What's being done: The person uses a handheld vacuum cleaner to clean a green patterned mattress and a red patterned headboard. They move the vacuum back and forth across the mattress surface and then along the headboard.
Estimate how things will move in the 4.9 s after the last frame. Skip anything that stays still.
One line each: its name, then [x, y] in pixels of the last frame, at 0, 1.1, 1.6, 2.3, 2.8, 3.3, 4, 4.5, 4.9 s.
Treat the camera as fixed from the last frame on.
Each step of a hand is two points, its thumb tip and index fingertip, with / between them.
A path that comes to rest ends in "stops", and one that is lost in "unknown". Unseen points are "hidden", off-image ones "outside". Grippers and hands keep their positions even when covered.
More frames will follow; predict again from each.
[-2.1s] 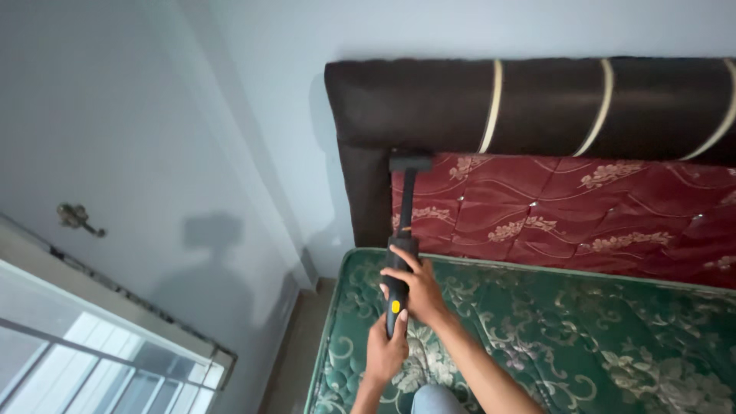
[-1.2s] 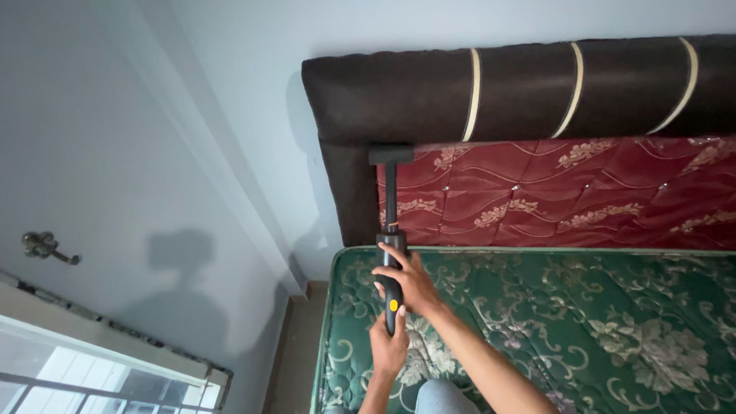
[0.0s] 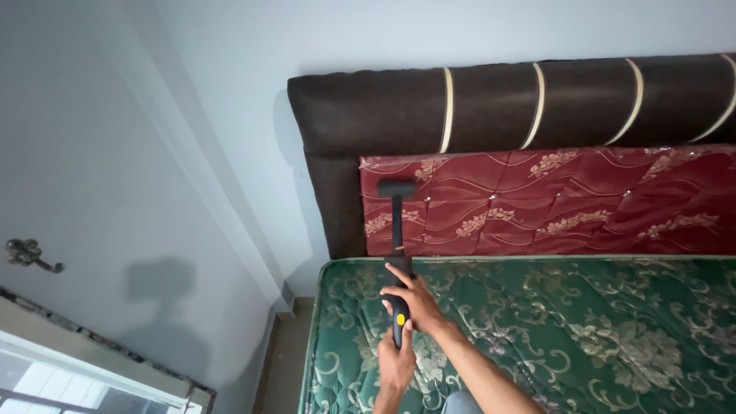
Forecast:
black handheld vacuum cleaner: [398, 265] [416, 244] [421, 272] [438, 261] [429, 287] [417, 264] [393, 269] [377, 271] [378, 286]
left hand: [409, 322]/[411, 336] [427, 305]/[427, 320] [435, 332]/[433, 341] [456, 328]/[449, 335] [442, 342]/[435, 346] [432, 331]/[427, 338] [405, 335]/[404, 344] [392, 337]/[393, 348] [391, 345]/[394, 361]
right hand: [388, 306]/[383, 295] [407, 284]/[402, 273] [410, 312]/[406, 301] [428, 299]/[425, 289] [416, 322]/[414, 310] [407, 307]/[404, 296] [388, 309]/[377, 299] [376, 313]/[365, 302] [379, 329]/[366, 317]

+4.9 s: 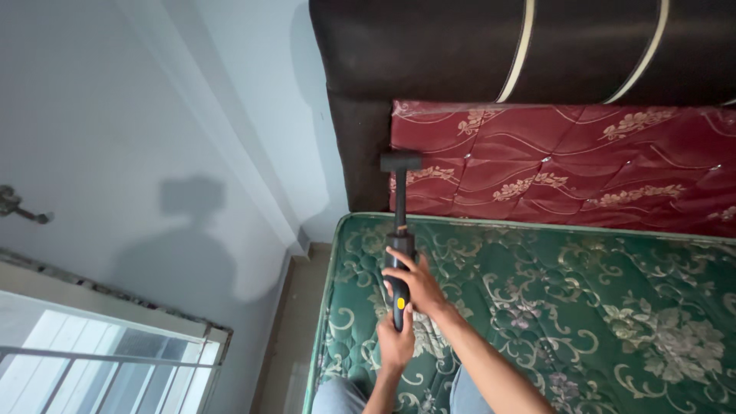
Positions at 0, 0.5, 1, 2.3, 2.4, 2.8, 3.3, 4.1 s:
black handheld vacuum cleaner: [400, 243] [399, 260] [409, 246] [435, 258] [438, 257] [445, 253] [434, 271] [416, 273]
left hand: [408, 304]/[409, 319] [406, 314]/[409, 331] [420, 299]/[421, 318] [445, 322]/[443, 328] [448, 320]/[445, 330] [454, 320]/[444, 325] [443, 329]/[433, 337] [424, 325]/[423, 341]
right hand: [397, 286]/[385, 273] [394, 300]/[385, 288] [400, 284]/[393, 274] [430, 304]/[419, 288] [430, 301]/[423, 286] [430, 293]/[428, 281] [423, 305]/[419, 294] [413, 311]/[401, 297]

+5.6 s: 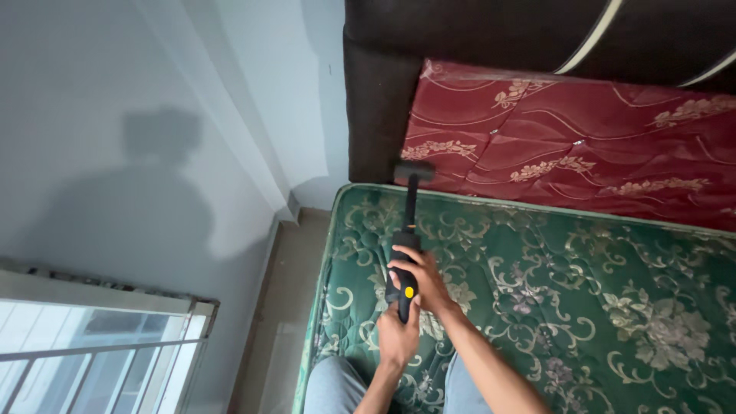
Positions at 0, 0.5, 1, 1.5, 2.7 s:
black handheld vacuum cleaner: [406, 241] [427, 243] [440, 245] [384, 243] [441, 254]
left hand: [417, 298]/[412, 309] [440, 297]/[433, 304] [457, 294]/[453, 300] [380, 289]/[382, 301] [462, 303]/[462, 319]
right hand: [393, 277]/[390, 266] [417, 277]/[412, 267] [431, 266]/[428, 258] [372, 278]/[370, 273] [432, 283]/[429, 272]

